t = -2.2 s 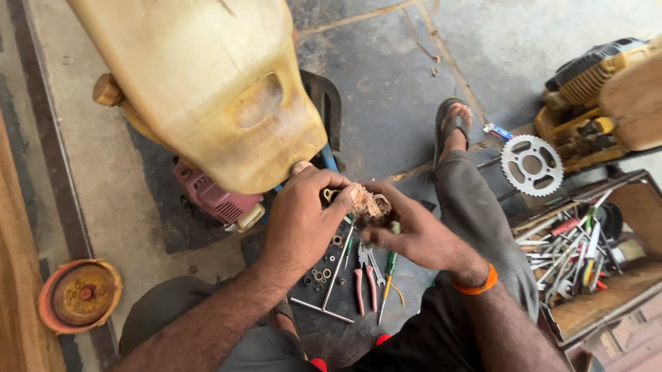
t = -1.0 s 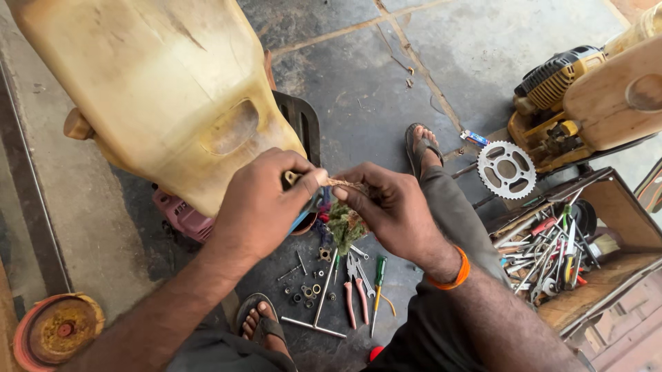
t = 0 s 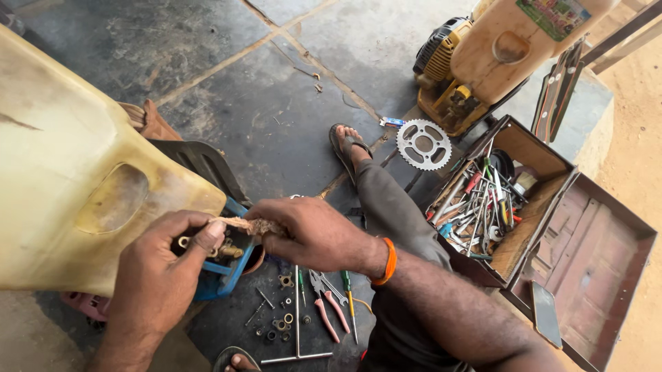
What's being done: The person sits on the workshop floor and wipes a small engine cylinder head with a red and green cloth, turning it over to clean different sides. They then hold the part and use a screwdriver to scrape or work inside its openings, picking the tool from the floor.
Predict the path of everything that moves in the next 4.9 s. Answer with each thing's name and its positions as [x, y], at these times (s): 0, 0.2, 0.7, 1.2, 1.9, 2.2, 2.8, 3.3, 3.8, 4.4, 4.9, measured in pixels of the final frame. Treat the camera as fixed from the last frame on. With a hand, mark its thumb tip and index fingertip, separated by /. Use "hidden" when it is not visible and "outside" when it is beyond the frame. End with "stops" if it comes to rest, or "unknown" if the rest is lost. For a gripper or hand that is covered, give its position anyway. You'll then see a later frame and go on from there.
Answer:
small metal cylinder head: [197, 242] [224, 251] [177, 247] hidden hidden hidden [231, 222] hidden hidden [247, 251] [247, 252]
red and green cloth rag: [253, 227] [260, 238] [230, 231] [270, 250] [295, 249] [285, 245] [295, 246] [276, 248] [294, 254] [267, 250] [291, 264]
left hand: [220, 228]/[213, 222] [242, 242]/[235, 234] [206, 228]/[206, 225] [234, 235]/[221, 207] [245, 222]/[239, 215] [256, 219]/[243, 206] [252, 212]/[247, 202] [245, 210]/[240, 220] [256, 236]/[252, 207] [242, 215]/[253, 230] [251, 235]/[242, 217]
right hand: [261, 242]/[245, 217] [249, 250]/[224, 212] [238, 242]/[232, 224] [267, 223]/[265, 214] [264, 208]/[269, 211] [267, 192]/[258, 209] [274, 191]/[266, 209] [268, 231]/[262, 214] [278, 212]/[271, 221] [260, 243]/[249, 224] [268, 215]/[270, 230]

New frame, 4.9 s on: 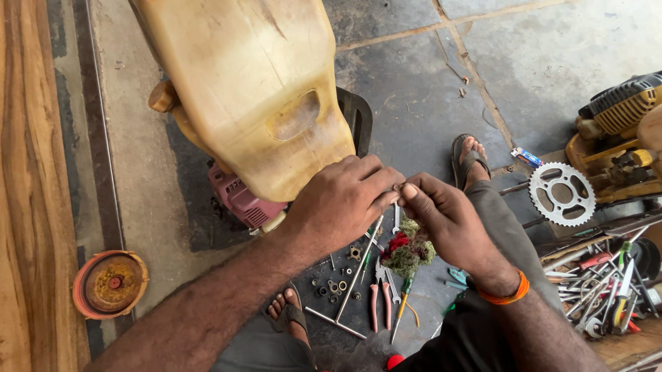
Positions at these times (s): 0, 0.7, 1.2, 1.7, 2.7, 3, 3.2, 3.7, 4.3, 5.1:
small metal cylinder head: [374, 214] [374, 215] hidden hidden [365, 218] [345, 200] [349, 200] [355, 192] [361, 194] [356, 199]
red and green cloth rag: [408, 244] [408, 221] [413, 240] [405, 235] [406, 221] [403, 229] [400, 225] [395, 229] [383, 236] [379, 235]
left hand: [399, 199]/[398, 180] [389, 178]/[376, 200] [399, 204]/[399, 183] [398, 194]/[390, 188] [379, 177]/[381, 203] [334, 148]/[357, 179] [346, 150]/[364, 179] [358, 161]/[365, 177] [359, 165]/[368, 179] [352, 175]/[364, 185]
right hand: [410, 191]/[401, 206] [397, 209]/[402, 187] [406, 192]/[397, 196] [408, 187]/[397, 203] [397, 207]/[396, 189] [392, 209]/[392, 196] [388, 212]/[390, 196] [383, 213]/[386, 196] [376, 221]/[372, 199] [368, 225]/[372, 210]

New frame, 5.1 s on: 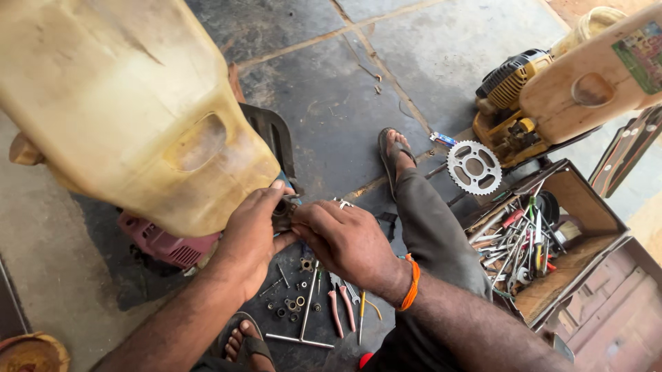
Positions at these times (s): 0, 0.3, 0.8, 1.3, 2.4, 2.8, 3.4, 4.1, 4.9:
small metal cylinder head: [284, 211] [288, 211] [289, 198] [299, 188] [303, 208] [300, 205] [307, 186] [290, 211] [292, 211]
red and green cloth rag: [310, 243] [308, 244] [321, 251] [318, 256] [315, 245] [331, 248] [323, 241] [312, 254] [318, 246]
left hand: [275, 188]/[290, 195] [277, 186]/[292, 194] [288, 182]/[290, 187] [295, 181]/[300, 171] [295, 188]/[315, 201] [289, 183]/[310, 183] [286, 179]/[301, 154] [281, 176]/[296, 194] [287, 177]/[297, 200]
right hand: [298, 236]/[298, 220] [297, 230]/[297, 212] [302, 223]/[310, 218] [320, 201]/[307, 210] [307, 230]/[308, 211] [310, 216]/[316, 216] [313, 209]/[306, 184] [310, 233]/[299, 214] [307, 234]/[305, 217]

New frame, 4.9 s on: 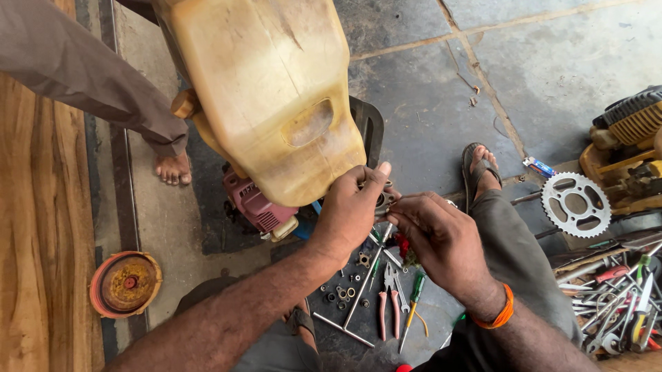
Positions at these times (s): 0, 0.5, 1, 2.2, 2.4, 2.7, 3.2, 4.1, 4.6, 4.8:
small metal cylinder head: [383, 200] [380, 203] [384, 215] [387, 204] [378, 206] [374, 210] [380, 210] [379, 205] [386, 208] [385, 208]
red and green cloth rag: [403, 240] [397, 240] [395, 228] [393, 256] [396, 242] [393, 236] [391, 245] [393, 238] [394, 233] [394, 248]
left hand: [386, 167]/[389, 192] [379, 161]/[386, 185] [383, 170]/[383, 206] [389, 163]/[381, 192] [376, 164]/[379, 195] [374, 164]/[378, 197] [375, 163]/[382, 199] [374, 159]/[384, 194] [382, 161]/[381, 193] [385, 165]/[379, 197]
right hand: [395, 226]/[396, 209] [386, 231]/[395, 209] [394, 237]/[394, 213] [388, 220]/[390, 219] [379, 234]/[384, 218] [387, 236]/[386, 212] [382, 234]/[395, 218] [386, 233]/[392, 210] [389, 233]/[395, 211] [395, 238]/[396, 213]

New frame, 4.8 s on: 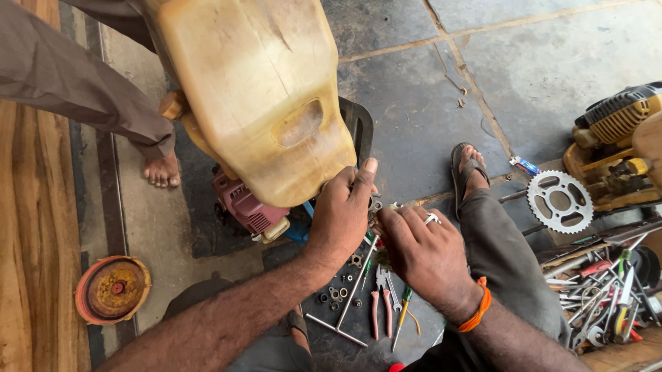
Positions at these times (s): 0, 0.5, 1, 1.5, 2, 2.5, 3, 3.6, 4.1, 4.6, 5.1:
small metal cylinder head: [374, 207] [377, 204] [386, 196] [385, 217] [367, 235] [381, 220] [380, 213] [398, 193] [382, 193] [392, 190] [405, 184]
red and green cloth rag: [383, 246] [381, 268] [395, 265] [393, 223] [388, 248] [399, 232] [382, 278] [408, 235] [416, 223] [396, 261] [412, 234]
left hand: [373, 165]/[368, 196] [392, 176]/[373, 195] [412, 185]/[398, 188] [384, 178]/[395, 205] [380, 180]/[388, 223] [378, 175]/[384, 211] [379, 168]/[382, 194] [395, 183]/[392, 165] [401, 193]/[390, 184] [406, 194]/[395, 169] [419, 196]/[404, 162]
right hand: [384, 236]/[384, 211] [384, 224]/[369, 230] [403, 220]/[380, 209] [394, 232]/[387, 204] [396, 247]/[377, 208] [388, 231]/[394, 223] [390, 213]/[373, 224] [412, 208]/[397, 183] [403, 217]/[411, 201] [406, 204]/[387, 212] [425, 194]/[413, 187]

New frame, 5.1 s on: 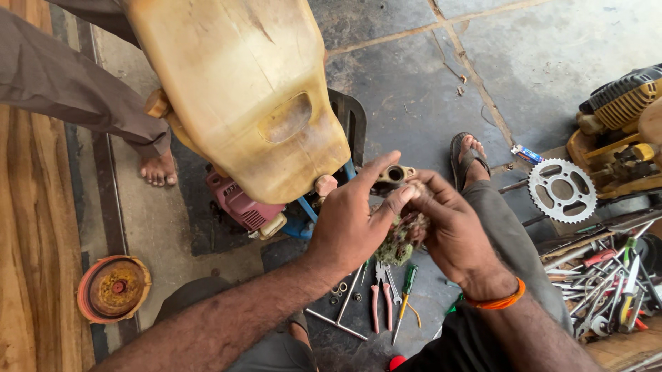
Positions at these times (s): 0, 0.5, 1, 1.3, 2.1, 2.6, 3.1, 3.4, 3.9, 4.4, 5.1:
small metal cylinder head: [394, 179] [361, 229] [374, 215] [376, 211] [373, 194] [374, 201] [373, 194] [380, 190] [393, 193] [374, 208] [375, 220]
red and green cloth rag: [403, 229] [377, 241] [383, 226] [386, 253] [386, 247] [385, 219] [396, 212] [398, 228] [394, 243] [416, 212] [399, 228]
left hand: [407, 191]/[393, 156] [371, 165]/[393, 215] [374, 175]/[379, 207] [374, 172]/[369, 194] [392, 178]/[377, 165] [373, 178]/[382, 204] [369, 165]/[378, 195] [372, 164]/[381, 189] [392, 171]/[383, 192] [377, 179]/[383, 197] [377, 170]/[374, 218]
right hand: [415, 189]/[404, 181] [380, 248]/[371, 232] [380, 229]/[387, 214] [380, 210]/[380, 220] [395, 203]/[379, 192] [387, 228]/[378, 205] [387, 215]/[395, 197] [393, 202]/[401, 199] [406, 192]/[397, 193] [438, 179]/[423, 159] [389, 211]/[391, 195]

